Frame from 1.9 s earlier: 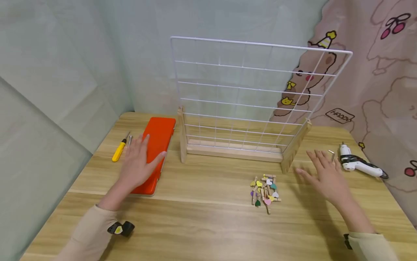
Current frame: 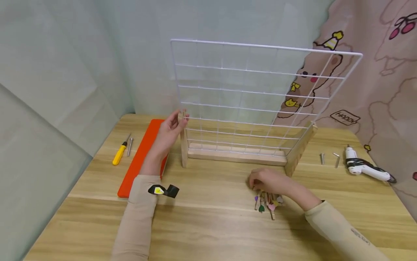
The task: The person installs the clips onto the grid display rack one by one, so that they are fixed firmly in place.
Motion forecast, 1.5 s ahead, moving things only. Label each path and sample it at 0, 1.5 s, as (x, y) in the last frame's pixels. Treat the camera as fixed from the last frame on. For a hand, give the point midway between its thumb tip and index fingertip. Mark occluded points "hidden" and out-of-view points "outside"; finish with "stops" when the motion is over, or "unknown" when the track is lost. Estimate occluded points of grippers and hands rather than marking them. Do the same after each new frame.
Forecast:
right hand: (246, 189) (220, 133)

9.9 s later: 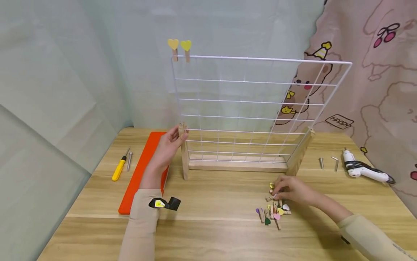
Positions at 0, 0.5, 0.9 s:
pale lilac heart clip: (271, 197) (266, 188) (241, 138)
right hand: (267, 197) (264, 189) (240, 141)

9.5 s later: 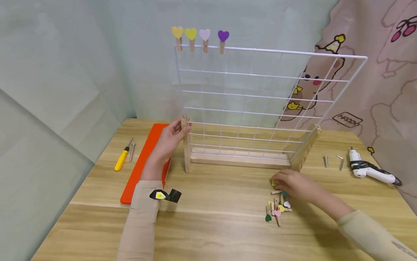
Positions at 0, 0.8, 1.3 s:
lemon-yellow heart clip: (274, 183) (260, 162) (248, 75)
right hand: (267, 185) (251, 166) (237, 75)

